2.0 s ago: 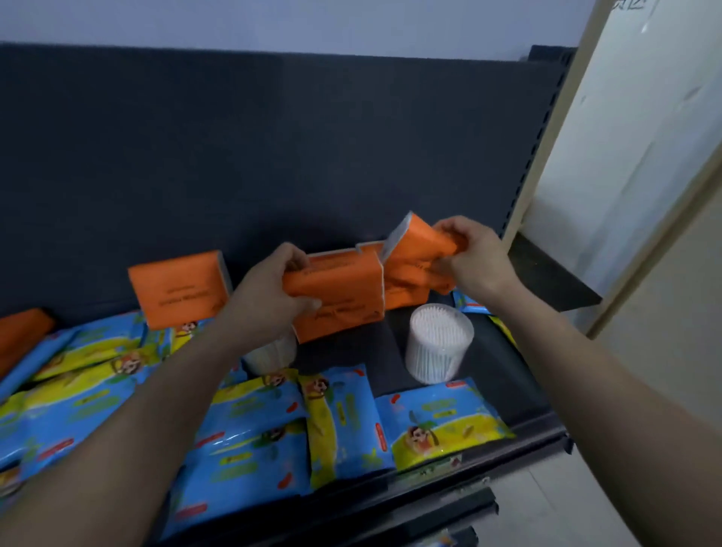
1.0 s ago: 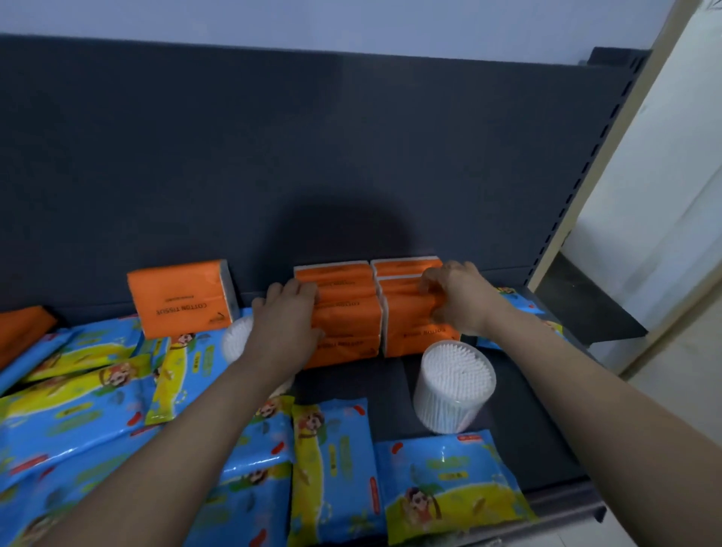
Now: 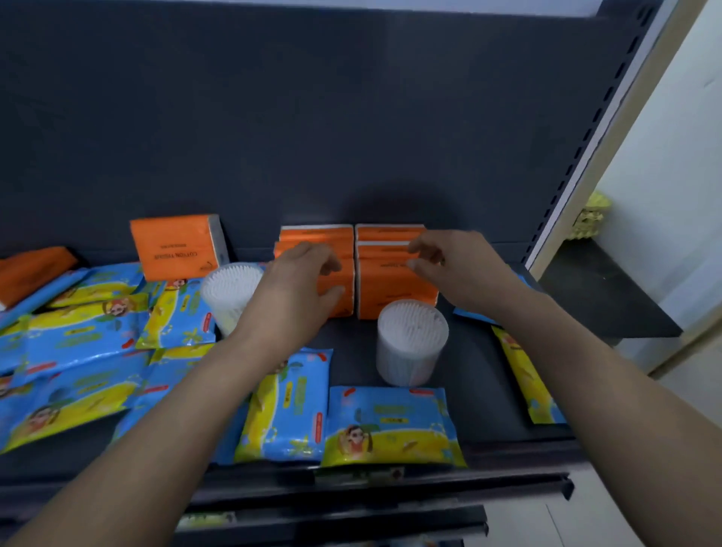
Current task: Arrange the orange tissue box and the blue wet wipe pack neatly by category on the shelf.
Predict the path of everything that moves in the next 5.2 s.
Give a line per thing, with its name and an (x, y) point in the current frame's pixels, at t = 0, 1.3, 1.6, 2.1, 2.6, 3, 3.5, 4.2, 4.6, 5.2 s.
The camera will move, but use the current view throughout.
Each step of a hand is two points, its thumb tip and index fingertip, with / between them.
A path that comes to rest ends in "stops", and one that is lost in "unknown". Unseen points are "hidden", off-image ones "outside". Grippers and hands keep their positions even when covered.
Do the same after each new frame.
blue wet wipe pack: (391, 426) (448, 403) (472, 391) (390, 343) outside outside outside outside outside outside
blue wet wipe pack: (530, 378) (540, 380) (572, 389) (510, 299) outside outside outside outside outside outside
left hand: (339, 286)/(338, 268) (437, 398)/(423, 394) (467, 383)/(448, 383) (369, 361)/(350, 372) outside outside outside outside outside outside
right hand: (408, 258)/(405, 248) (512, 379)/(563, 366) (553, 379)/(567, 369) (506, 300)/(504, 274) (10, 361)/outside outside outside outside outside outside

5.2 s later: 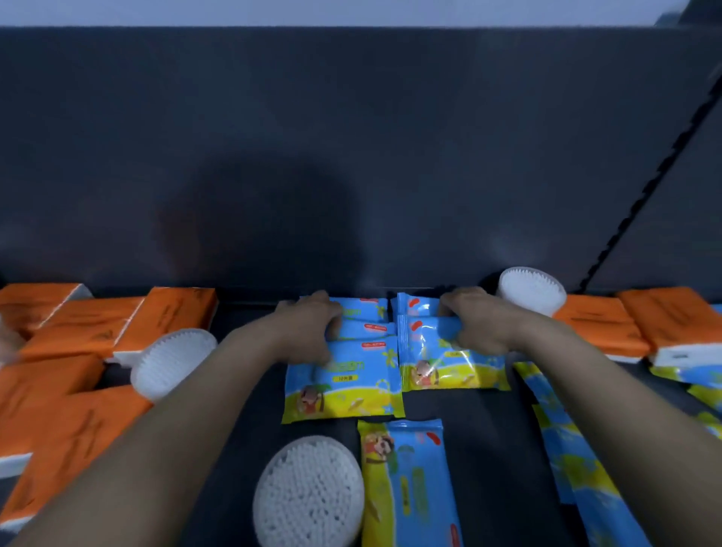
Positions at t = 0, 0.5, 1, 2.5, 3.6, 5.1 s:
blue wet wipe pack: (344, 378) (338, 342) (342, 355) (338, 367) stops
blue wet wipe pack: (451, 355) (450, 351) (450, 361) (424, 334) stops
blue wet wipe pack: (408, 485) (408, 485) (408, 485) (428, 510) (328, 341) (351, 408)
blue wet wipe pack: (598, 491) (598, 491) (598, 491) (655, 506) (468, 386) (471, 400)
left hand: (336, 362)/(339, 329) (328, 341)/(337, 291) (343, 331)/(349, 282) (473, 541)/(389, 421) (331, 334)/(298, 299) (320, 404)/(278, 389)
right hand: (453, 330)/(445, 319) (446, 327)/(437, 305) (461, 326)/(447, 293) (636, 526)/(660, 489) (521, 392)/(485, 337) (445, 339)/(440, 308)

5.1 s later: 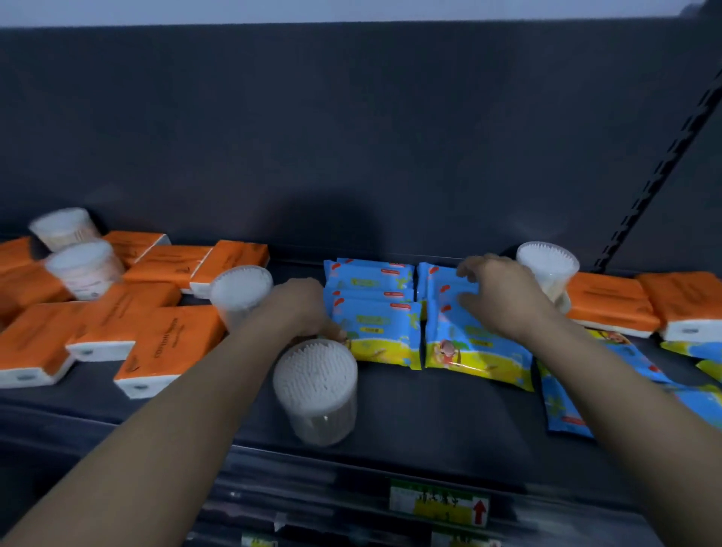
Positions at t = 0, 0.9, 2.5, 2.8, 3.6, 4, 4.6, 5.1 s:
blue wet wipe pack: (375, 332) (320, 317) hidden hidden hidden hidden hidden hidden
blue wet wipe pack: (478, 342) (471, 359) (471, 359) (471, 359) (471, 359) hidden hidden hidden
orange tissue pack: (122, 318) (110, 317) (94, 314) (109, 228) outside outside outside outside
orange tissue pack: (171, 347) (187, 352) (172, 324) (244, 285) outside outside outside outside
left hand: (349, 334)/(316, 315) (104, 326)/(99, 288) (91, 294)/(88, 267) (91, 207)/(76, 180) outside outside outside outside
right hand: (460, 291)/(458, 266) (147, 363)/(158, 301) (141, 306)/(155, 242) (213, 268)/(249, 230) unknown

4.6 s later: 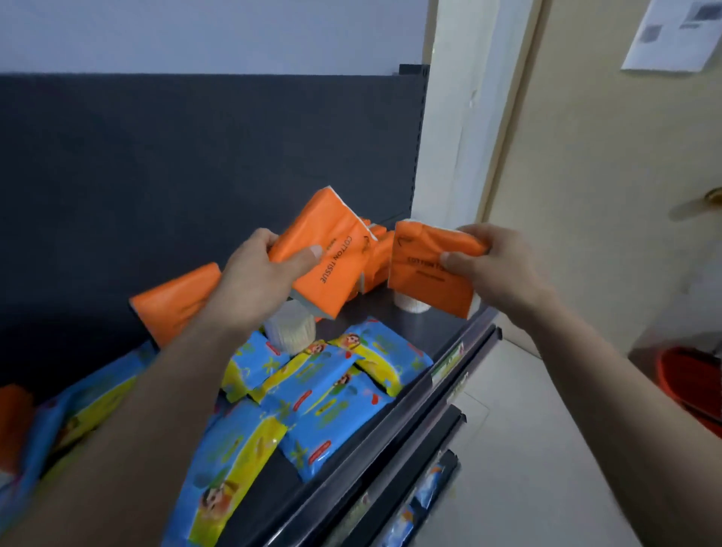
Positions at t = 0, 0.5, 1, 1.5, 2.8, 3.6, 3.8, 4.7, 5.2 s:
orange tissue pack: (325, 250) (346, 245) (351, 276) (345, 292) (344, 286) (344, 286) (344, 286) hidden hidden
orange tissue pack: (434, 267) (408, 210) (397, 232) (387, 259) (390, 255) (390, 255) (390, 255) hidden hidden
blue wet wipe pack: (307, 376) (307, 376) (307, 376) (307, 376) (307, 376) (313, 369) (309, 379) outside hidden
blue wet wipe pack: (384, 353) (384, 353) (384, 353) (384, 353) (384, 353) (386, 351) (386, 338) (134, 435) hidden
left hand: (321, 243)/(298, 251) (343, 251)/(326, 240) (349, 273)/(335, 259) (345, 288)/(319, 266) (312, 348)/(305, 345) (297, 374)/(300, 350) (288, 378)/(296, 353) outside unknown
right hand: (440, 252)/(443, 233) (421, 214)/(421, 188) (418, 230)/(408, 216) (408, 249)/(396, 240) (372, 332)/(364, 320) (381, 360)/(384, 309) (388, 339)/(389, 324) (158, 441)/(141, 424) unknown

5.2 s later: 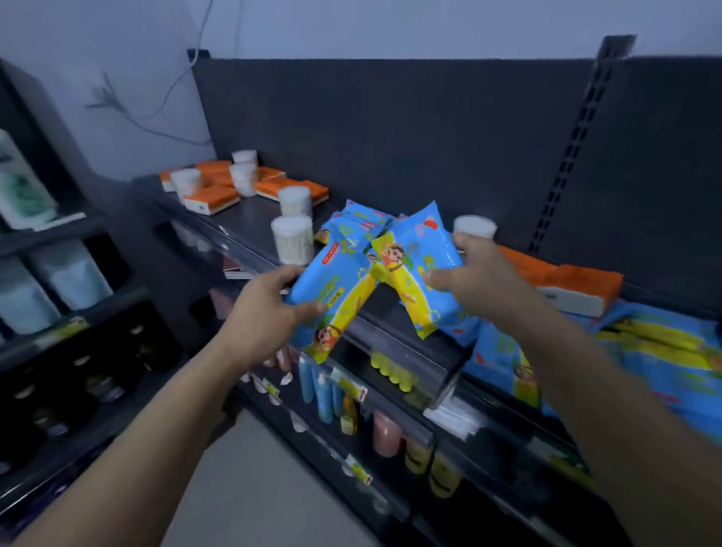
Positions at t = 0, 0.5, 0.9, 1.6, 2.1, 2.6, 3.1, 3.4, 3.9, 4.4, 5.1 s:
blue wet wipe pack: (335, 291) (308, 230) (332, 229) (340, 239) (344, 231) (347, 228) (339, 239) stops
blue wet wipe pack: (420, 268) (390, 232) (401, 250) (392, 278) (398, 252) (399, 249) (389, 270) stops
left hand: (326, 306)/(325, 288) (297, 247)/(300, 233) (326, 233)/(332, 223) (331, 229)/(349, 224) (342, 228)/(348, 212) (344, 227)/(359, 205) (337, 222)/(355, 203) (306, 174)/(313, 169) (251, 168)/(256, 162) (259, 190)/(272, 183) (274, 187)/(294, 175)
right hand: (424, 275)/(426, 259) (392, 234)/(396, 225) (394, 252)/(399, 243) (377, 271)/(399, 249) (394, 242)/(406, 223) (396, 237)/(403, 214) (376, 216)/(391, 202) (341, 191)/(354, 180) (292, 167)/(307, 159) (295, 194)/(310, 191) (300, 196)/(315, 195)

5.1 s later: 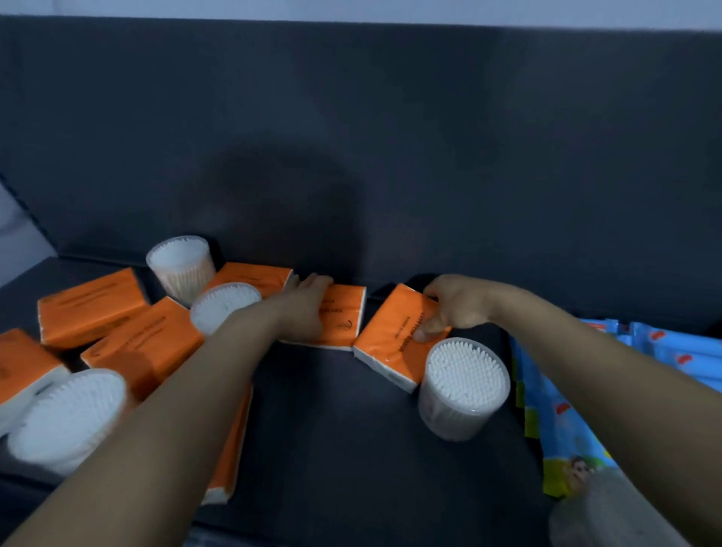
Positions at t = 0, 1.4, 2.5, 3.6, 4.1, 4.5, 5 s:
orange tissue pack: (333, 315) outside hidden outside outside outside outside
orange tissue pack: (402, 335) outside hidden hidden outside outside outside
left hand: (311, 321)/(326, 276) outside unknown
right hand: (411, 341)/(423, 321) outside unknown

